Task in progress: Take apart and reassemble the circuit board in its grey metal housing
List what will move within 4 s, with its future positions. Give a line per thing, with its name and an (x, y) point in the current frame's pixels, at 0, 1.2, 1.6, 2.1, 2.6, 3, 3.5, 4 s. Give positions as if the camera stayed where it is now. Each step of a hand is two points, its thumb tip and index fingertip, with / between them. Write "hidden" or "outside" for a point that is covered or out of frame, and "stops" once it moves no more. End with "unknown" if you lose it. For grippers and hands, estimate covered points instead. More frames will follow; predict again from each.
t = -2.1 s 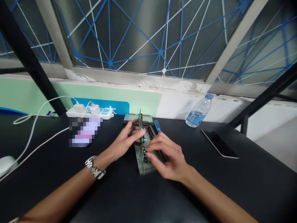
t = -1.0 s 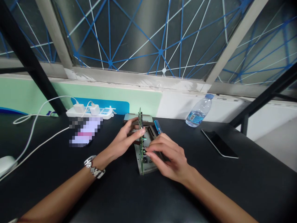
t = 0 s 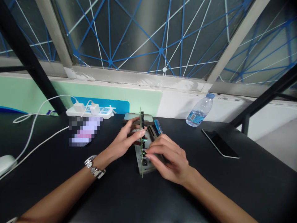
green circuit board with black ports: (142, 141) (141, 139) (142, 136) (146, 130) (145, 131) (145, 131) (144, 133) (141, 133)
left hand: (143, 130)/(142, 118) (141, 127)/(139, 116) (125, 114)/(136, 114) (131, 120)/(132, 111) (134, 124)/(133, 110) (135, 125)/(134, 110) (136, 123)/(137, 118) (132, 121)/(150, 126)
right hand: (149, 156)/(147, 153) (146, 163)/(150, 150) (151, 152)/(155, 147) (157, 138)/(160, 139) (157, 138)/(158, 139) (156, 139)/(157, 139) (154, 144)/(147, 133) (160, 155)/(145, 124)

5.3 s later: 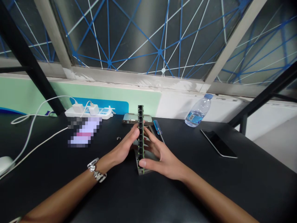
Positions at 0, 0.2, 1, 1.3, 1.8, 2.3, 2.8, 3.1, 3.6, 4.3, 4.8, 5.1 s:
green circuit board with black ports: (141, 138) (142, 138) (143, 129) (142, 131) (147, 133) (149, 141) (144, 138) (144, 137) (146, 130) (145, 136) (148, 139) (147, 133)
left hand: (134, 128)/(144, 124) (135, 128)/(145, 123) (133, 122)/(137, 116) (132, 122)/(136, 115) (143, 141)/(145, 119) (148, 148)/(147, 123) (146, 142)/(140, 117) (143, 135)/(137, 117) (134, 127)/(136, 115) (140, 131)/(144, 122) (144, 137)/(147, 124) (142, 133)/(144, 121)
right hand: (141, 164)/(142, 125) (142, 164)/(142, 124) (153, 146)/(146, 129) (151, 141)/(145, 132) (148, 143)/(143, 134) (147, 143)/(141, 132) (147, 152)/(141, 129) (146, 152)/(141, 131) (157, 135)/(151, 126) (147, 159)/(141, 126) (146, 160)/(139, 126) (152, 146)/(143, 131)

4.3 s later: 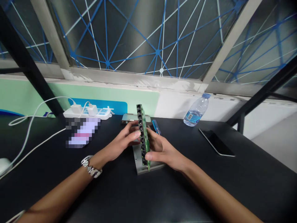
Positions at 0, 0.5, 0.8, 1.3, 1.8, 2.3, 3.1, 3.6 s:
green circuit board with black ports: (143, 136) (146, 139) (145, 132) (141, 132) (142, 135) (136, 136) (138, 142) (145, 128)
left hand: (138, 131)/(142, 122) (142, 137)/(145, 124) (140, 133)/(142, 121) (132, 126)/(135, 117) (135, 130)/(137, 126) (135, 128)/(138, 124) (137, 129)/(140, 123) (135, 129)/(137, 126)
right hand: (145, 159)/(139, 126) (144, 159)/(137, 126) (150, 145)/(141, 131) (150, 137)/(152, 141) (154, 132)/(153, 126) (142, 167)/(144, 125) (135, 178)/(139, 138) (163, 133)/(155, 128)

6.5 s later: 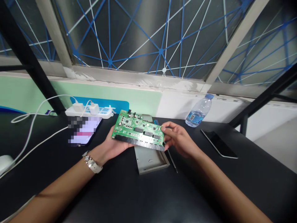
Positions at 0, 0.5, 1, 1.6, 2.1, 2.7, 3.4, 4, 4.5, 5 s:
green circuit board with black ports: (139, 131) (141, 130) (141, 138) (138, 130) (140, 137) (141, 137) (137, 139) (140, 126) (143, 132) (145, 136)
left hand: (125, 120)/(134, 120) (123, 114)/(133, 122) (124, 118)/(130, 124) (114, 111)/(126, 121) (133, 128)/(139, 131) (132, 124)/(134, 124) (136, 129)/(140, 133) (130, 120)/(133, 124) (141, 129)/(146, 124) (140, 129)/(145, 123)
right hand: (161, 128)/(163, 129) (163, 125)/(163, 127) (157, 131)/(156, 138) (155, 138)/(158, 143) (160, 134)/(157, 130) (152, 149)/(151, 138) (135, 176)/(139, 137) (151, 144)/(150, 122) (146, 151)/(145, 124) (143, 157)/(140, 128)

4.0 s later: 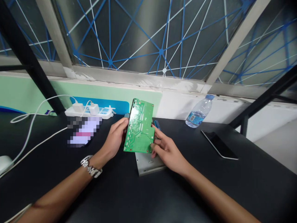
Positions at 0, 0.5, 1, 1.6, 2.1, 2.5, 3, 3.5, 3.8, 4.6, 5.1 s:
green circuit board with black ports: (140, 126) (144, 133) (145, 137) (146, 133) (148, 139) (147, 146) (143, 142) (142, 138) (145, 135) (149, 139) (147, 136)
left hand: (130, 121)/(133, 125) (141, 130)/(146, 125) (140, 130)/(145, 123) (136, 127)/(141, 119) (147, 142)/(146, 120) (152, 149)/(146, 121) (147, 142)/(143, 120) (142, 132)/(140, 118) (132, 127)/(136, 113) (147, 136)/(147, 124) (137, 129)/(141, 121)
right hand: (151, 145)/(150, 123) (146, 152)/(145, 125) (143, 158)/(140, 129) (154, 138)/(149, 133) (148, 142)/(142, 132) (145, 146)/(137, 134) (147, 142)/(139, 133) (147, 150)/(145, 137) (153, 140)/(147, 133) (141, 163)/(137, 133) (151, 139)/(145, 133)

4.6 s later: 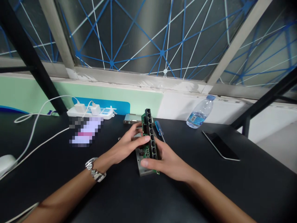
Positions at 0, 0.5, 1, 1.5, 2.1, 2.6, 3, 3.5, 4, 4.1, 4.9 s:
green circuit board with black ports: (149, 139) (148, 136) (146, 138) (151, 141) (149, 151) (149, 141) (150, 134) (146, 130) (145, 143) (145, 145) (153, 139)
left hand: (148, 136)/(147, 124) (138, 129)/(142, 121) (138, 129)/(140, 127) (148, 156)/(152, 134) (141, 153)/(152, 123) (143, 140)/(138, 111) (147, 135)/(148, 138) (148, 147)/(146, 127) (140, 141)/(144, 120) (139, 140)/(145, 120) (143, 132)/(147, 121)
right hand: (142, 162)/(138, 133) (152, 139)/(146, 134) (152, 141)/(148, 132) (152, 137)/(150, 128) (153, 138)/(155, 147) (145, 154)/(156, 151) (147, 149)/(151, 144) (147, 151)/(147, 146) (145, 145)/(150, 153) (143, 150)/(147, 153) (148, 146)/(149, 143)

